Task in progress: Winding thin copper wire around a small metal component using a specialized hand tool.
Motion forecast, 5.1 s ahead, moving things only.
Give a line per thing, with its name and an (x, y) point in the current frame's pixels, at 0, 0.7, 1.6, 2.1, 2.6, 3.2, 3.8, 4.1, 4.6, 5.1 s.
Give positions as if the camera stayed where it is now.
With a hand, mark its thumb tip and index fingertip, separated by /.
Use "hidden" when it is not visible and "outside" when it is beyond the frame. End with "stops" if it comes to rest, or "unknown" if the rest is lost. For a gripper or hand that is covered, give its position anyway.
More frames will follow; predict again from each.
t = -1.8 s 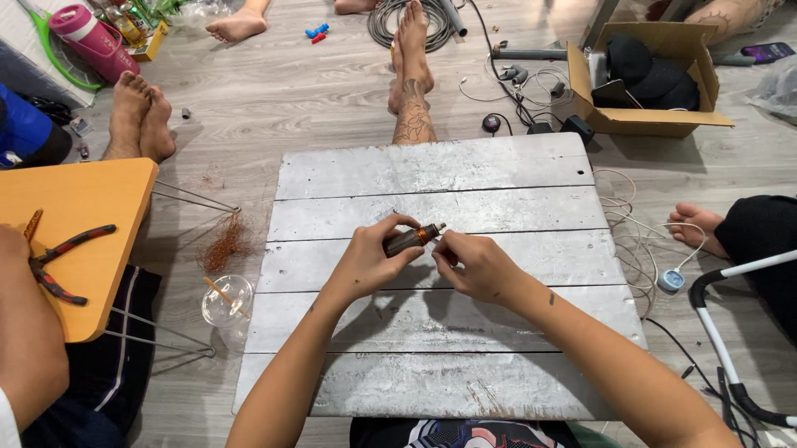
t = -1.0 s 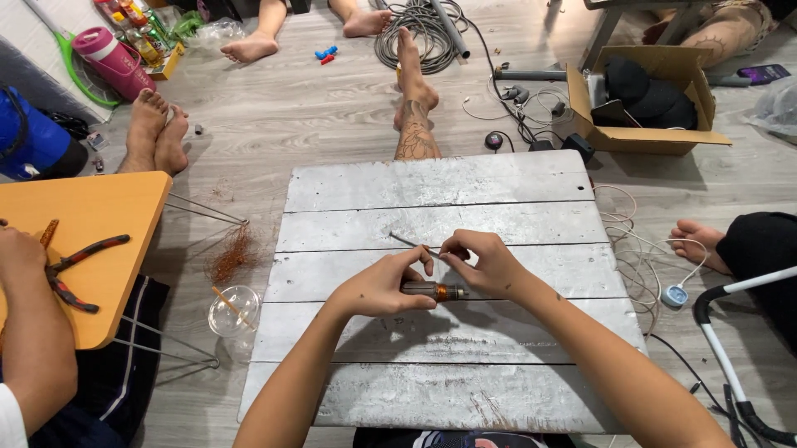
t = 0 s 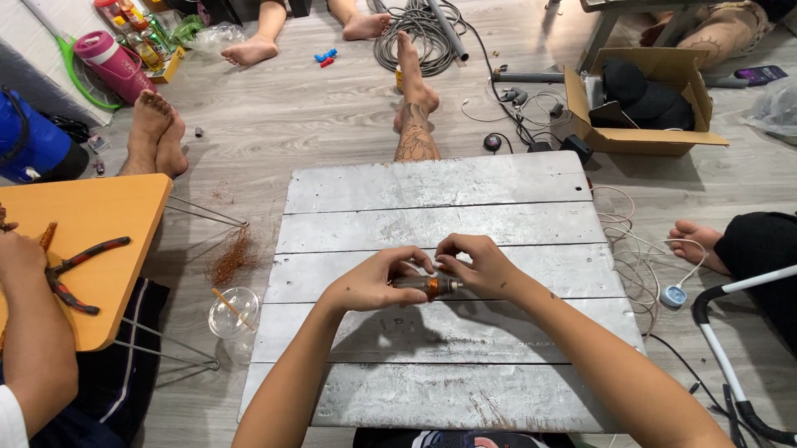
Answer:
cylindrical metal rotor with copper winding: (425, 285) (412, 244) (416, 263) (419, 248) (438, 290) (423, 246) (441, 290) (427, 253) (424, 249) (438, 288)
thin metal rod with copper wire: (425, 264) (420, 271) (428, 298) (432, 299) (451, 305) (464, 311) (471, 310) (486, 316) stops
left hand: (424, 296)/(430, 274) (418, 257)/(419, 235) (429, 272)/(429, 255) (423, 258)/(430, 240) (435, 301)/(445, 283) (428, 258)/(430, 244) (440, 301)/(441, 278) (438, 264)/(441, 251) (430, 259)/(437, 239) (438, 299)/(444, 283)

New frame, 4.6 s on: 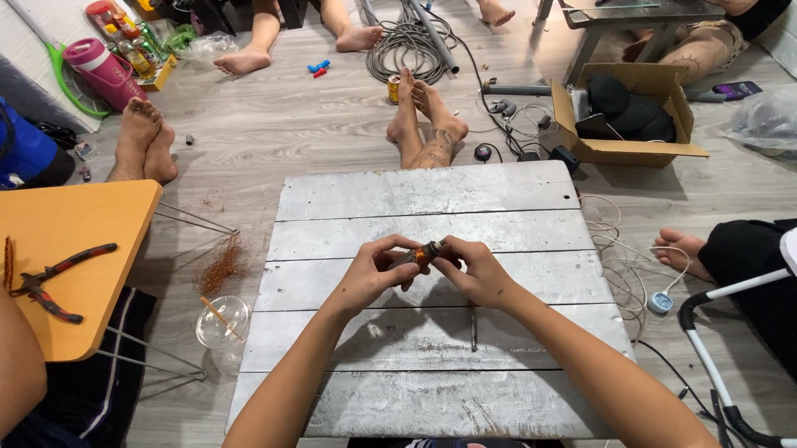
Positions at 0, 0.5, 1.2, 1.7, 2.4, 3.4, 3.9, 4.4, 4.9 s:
cylindrical metal rotor with copper winding: (413, 256) (428, 296) (412, 256) (412, 261) (423, 292) (418, 286) (408, 260) (415, 287) (409, 266)
thin metal rod with copper wire: (473, 325) (473, 321) (478, 324) (478, 323) (508, 317) (506, 276) (506, 256) (505, 258) (493, 243)
left hand: (420, 266)/(427, 247) (427, 306)/(434, 290) (418, 268)/(418, 251) (417, 270)/(420, 252) (425, 303)/(425, 287) (417, 302)/(416, 271) (413, 273)/(402, 253) (417, 302)/(414, 279) (414, 282)/(406, 262)

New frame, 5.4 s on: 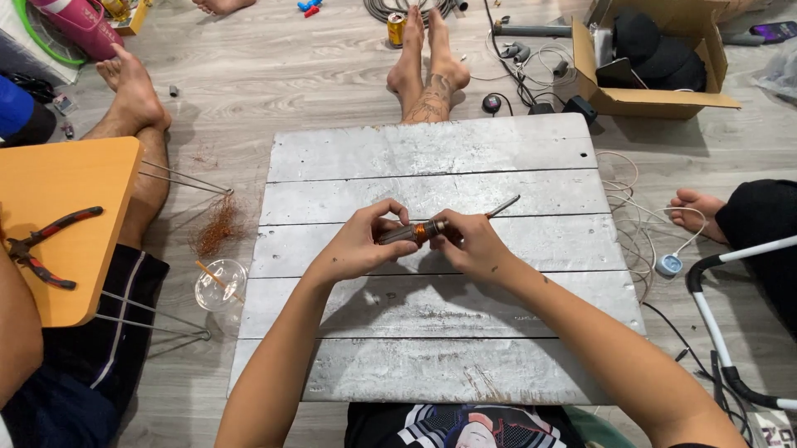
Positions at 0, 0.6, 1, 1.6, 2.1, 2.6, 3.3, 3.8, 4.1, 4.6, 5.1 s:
cylindrical metal rotor with copper winding: (412, 233) (411, 233) (410, 233) (411, 231) (415, 242) (413, 237) (409, 234) (414, 240) (403, 217) (417, 261) (409, 225)
thin metal rod with copper wire: (499, 209) (469, 191) (470, 195) (441, 192) (441, 194) (420, 205) (419, 205) (426, 226) (425, 227) (426, 232) hidden
left hand: (413, 248)/(408, 228) (414, 248)/(408, 228) (413, 250)/(404, 224) (417, 247)/(407, 224) (418, 258)/(412, 232) (417, 254)/(411, 231) (412, 250)/(403, 225) (423, 257)/(415, 235) (411, 230)/(398, 210) (416, 277)/(415, 254) (416, 239)/(404, 218)

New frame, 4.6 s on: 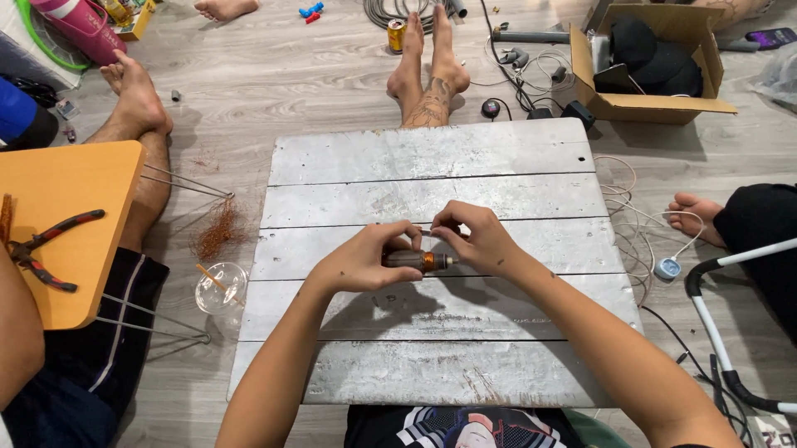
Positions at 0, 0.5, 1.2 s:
cylindrical metal rotor with copper winding: (418, 260) (411, 225) (418, 254)
left hand: (418, 276)/(417, 253) (417, 239)/(406, 218) (417, 276)/(417, 249)

